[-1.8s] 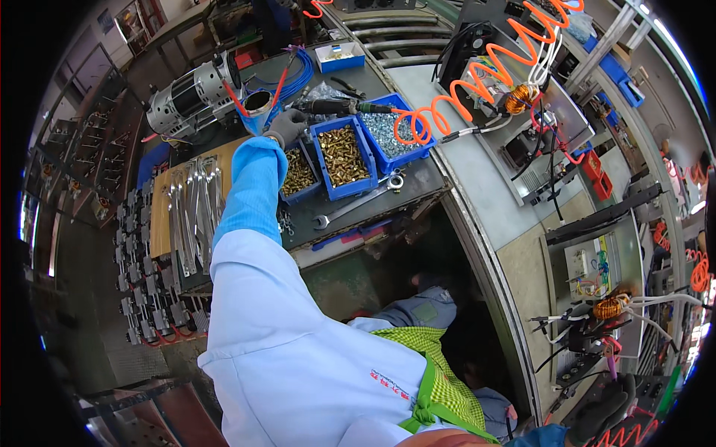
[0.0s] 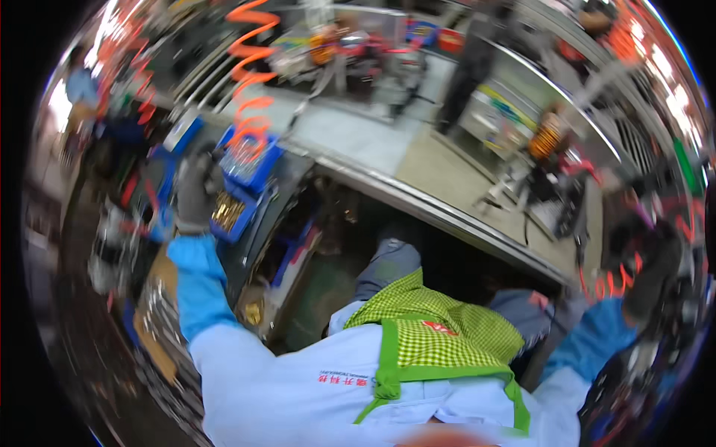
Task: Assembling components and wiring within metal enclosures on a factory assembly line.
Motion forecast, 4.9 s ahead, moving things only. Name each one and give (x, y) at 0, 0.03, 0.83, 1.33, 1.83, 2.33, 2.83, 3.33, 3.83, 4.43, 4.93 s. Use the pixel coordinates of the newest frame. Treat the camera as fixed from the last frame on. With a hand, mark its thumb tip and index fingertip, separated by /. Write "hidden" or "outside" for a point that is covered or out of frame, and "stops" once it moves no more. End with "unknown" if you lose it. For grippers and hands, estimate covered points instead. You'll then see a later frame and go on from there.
thick black cable with purple ends: (669, 240) (672, 237) (639, 287) (606, 267) (600, 263) (606, 259) (598, 254) (598, 254) (597, 252) (591, 258) (586, 258)
left hand: (204, 161)/(214, 150) (226, 153)/(239, 142) (533, 246)/(537, 244) (564, 217)/(561, 215) (564, 210)/(563, 204) (563, 210)/(563, 207) (563, 211)/(566, 207) (567, 211)/(565, 209) (570, 214)/(571, 206) (566, 205)/(563, 204) (561, 209)/(562, 203)
right hand: (668, 245)/(667, 225) (672, 239)/(670, 218) (642, 235)/(635, 229) (599, 203)/(597, 203) (586, 198)/(585, 198) (580, 190)/(581, 191) stops

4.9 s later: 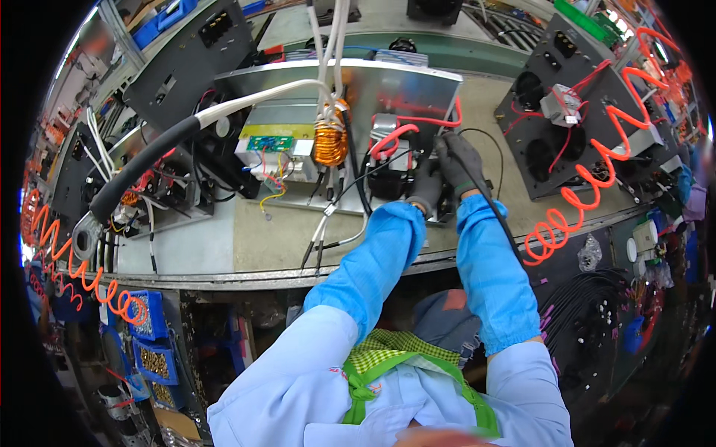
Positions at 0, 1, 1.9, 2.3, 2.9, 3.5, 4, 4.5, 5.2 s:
silver combination wrench: (179, 352) (179, 352) (179, 352) (179, 352) (179, 352) (179, 352) (179, 352) (181, 347) (287, 308)
thick black cable with purple ends: (496, 212) (500, 209) (491, 199) (494, 204) (495, 203) (498, 196) (518, 177) (505, 169) (510, 203)
left hand: (439, 169)/(439, 160) (445, 168)/(443, 164) (445, 169)/(445, 156) (444, 170)/(442, 156) (447, 166)/(447, 160) (451, 164)/(449, 155) (315, 310)/(315, 296) (187, 364)/(186, 363) (280, 339)/(285, 324)
right hand: (439, 142)/(445, 139) (445, 150)/(455, 150) (437, 146)/(447, 145) (439, 146)/(449, 146) (441, 146)/(451, 147) (445, 145)/(451, 142) (451, 137)/(455, 133) (446, 136)/(450, 134) (439, 144)/(445, 139)

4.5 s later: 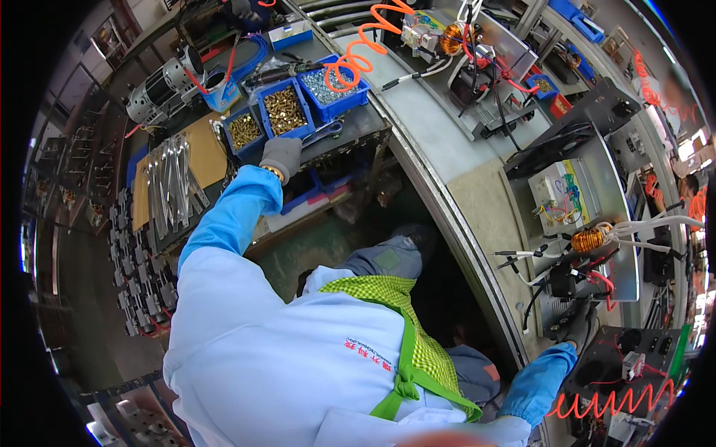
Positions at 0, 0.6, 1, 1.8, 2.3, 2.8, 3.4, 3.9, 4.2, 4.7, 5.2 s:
silver combination wrench: (309, 139) (510, 275) (546, 329) (579, 327) (569, 323) (578, 319) (564, 322) (577, 324) (567, 322) (580, 320) (564, 324)
thick black cable with purple ends: (582, 352) (561, 369) (561, 369) (562, 368) (567, 361) stops
left hand: (294, 152)/(293, 150) (451, 268)/(460, 264) (532, 333)/(535, 334) (553, 350)/(553, 342) (540, 355)/(554, 322) (569, 344)/(563, 328) (528, 357)/(545, 326) (551, 355)/(551, 335) (534, 355)/(553, 326) (552, 353)/(554, 343) (527, 357)/(540, 336)

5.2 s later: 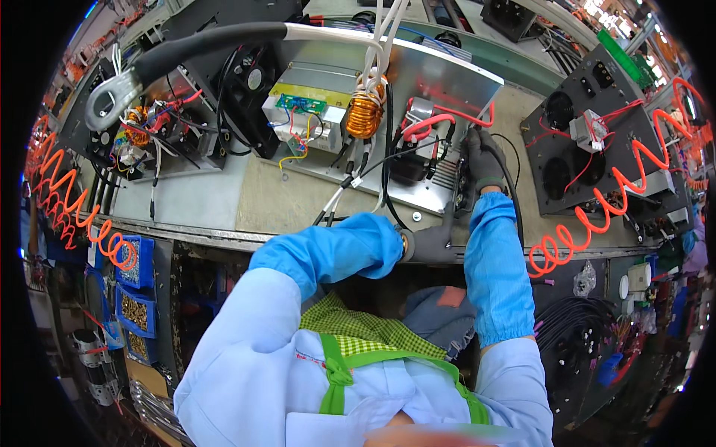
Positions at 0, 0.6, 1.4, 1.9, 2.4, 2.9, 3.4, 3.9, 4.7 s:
silver combination wrench: (453, 199) (462, 187) (462, 193) (459, 198) (408, 268) (347, 228) (322, 211) stops
thick black cable with purple ends: (515, 201) (511, 200) (513, 206) (503, 227) (492, 235) (553, 129) (531, 127) (449, 159) (408, 159)
white coil lead with ring terminal: (394, 25) (394, 25) (394, 25) (394, 25) (394, 25) (394, 25) (394, 25) (394, 25) (472, 2)
left hand: (466, 250)/(461, 215) (471, 226)/(469, 208) (474, 225)/(469, 190) (467, 202)/(470, 199) (383, 281)/(395, 261) (327, 238)/(332, 221) (321, 270)/(315, 256) (441, 178)/(442, 169) (433, 194)/(430, 179)
right hand: (473, 131)/(477, 134) (472, 130)/(475, 132) (470, 133)/(473, 133) (468, 177)/(479, 169) (490, 273)/(505, 260) (561, 182)/(546, 180) (480, 177)/(470, 180) (424, 198)/(433, 195) (536, 16)/(535, 3)

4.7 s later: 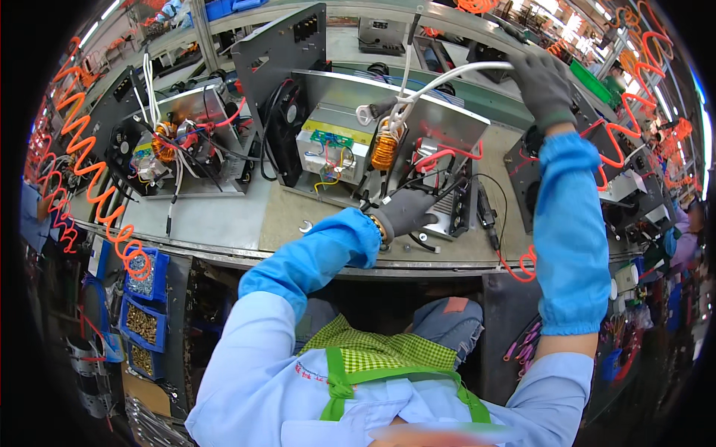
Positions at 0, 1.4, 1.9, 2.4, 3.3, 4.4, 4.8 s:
white coil lead with ring terminal: (470, 67) (462, 143) (448, 145) (450, 150) (455, 150) (435, 137) (447, 151)
small silver nut: (406, 247) hidden (447, 219) hidden hidden hidden hidden
left hand: (437, 219)/(434, 207) (411, 254)/(409, 246) (452, 226)/(453, 216) (454, 212)/(453, 208) (459, 207)/(464, 210) (445, 198)/(443, 201) (457, 213)/(453, 201)
right hand: (514, 72)/(514, 62) (485, 193)/(478, 198) (462, 202)/(465, 197) (465, 205)/(465, 198) (462, 193)/(473, 188) (453, 186)/(461, 181) (457, 196)/(475, 183)

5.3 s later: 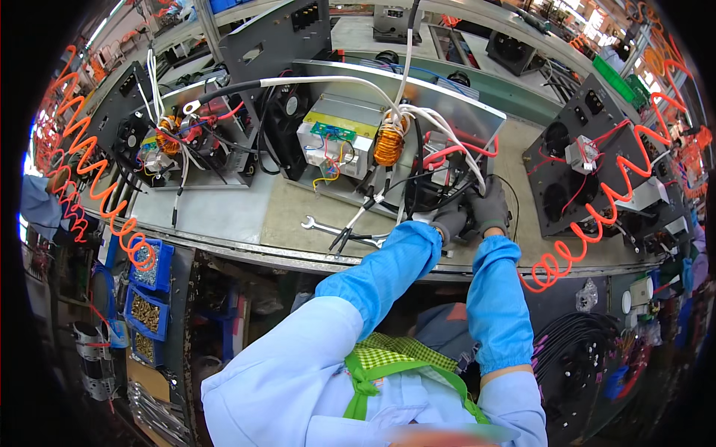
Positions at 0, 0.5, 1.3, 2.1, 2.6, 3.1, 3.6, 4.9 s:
silver combination wrench: (346, 234) (346, 234) (346, 234) (346, 234) (346, 234) (346, 234) (314, 232) (463, 244)
white coil lead with ring terminal: (459, 145) (458, 144) (459, 142) (460, 141) (459, 137) (462, 123) (463, 136) (460, 138)
left hand: (462, 205)/(462, 200) (467, 204)/(465, 197) (463, 202)/(460, 202) (468, 206)/(466, 196) (465, 203)/(466, 196) (321, 224)/(328, 210) (284, 237)/(290, 229) (465, 284)/(459, 249)

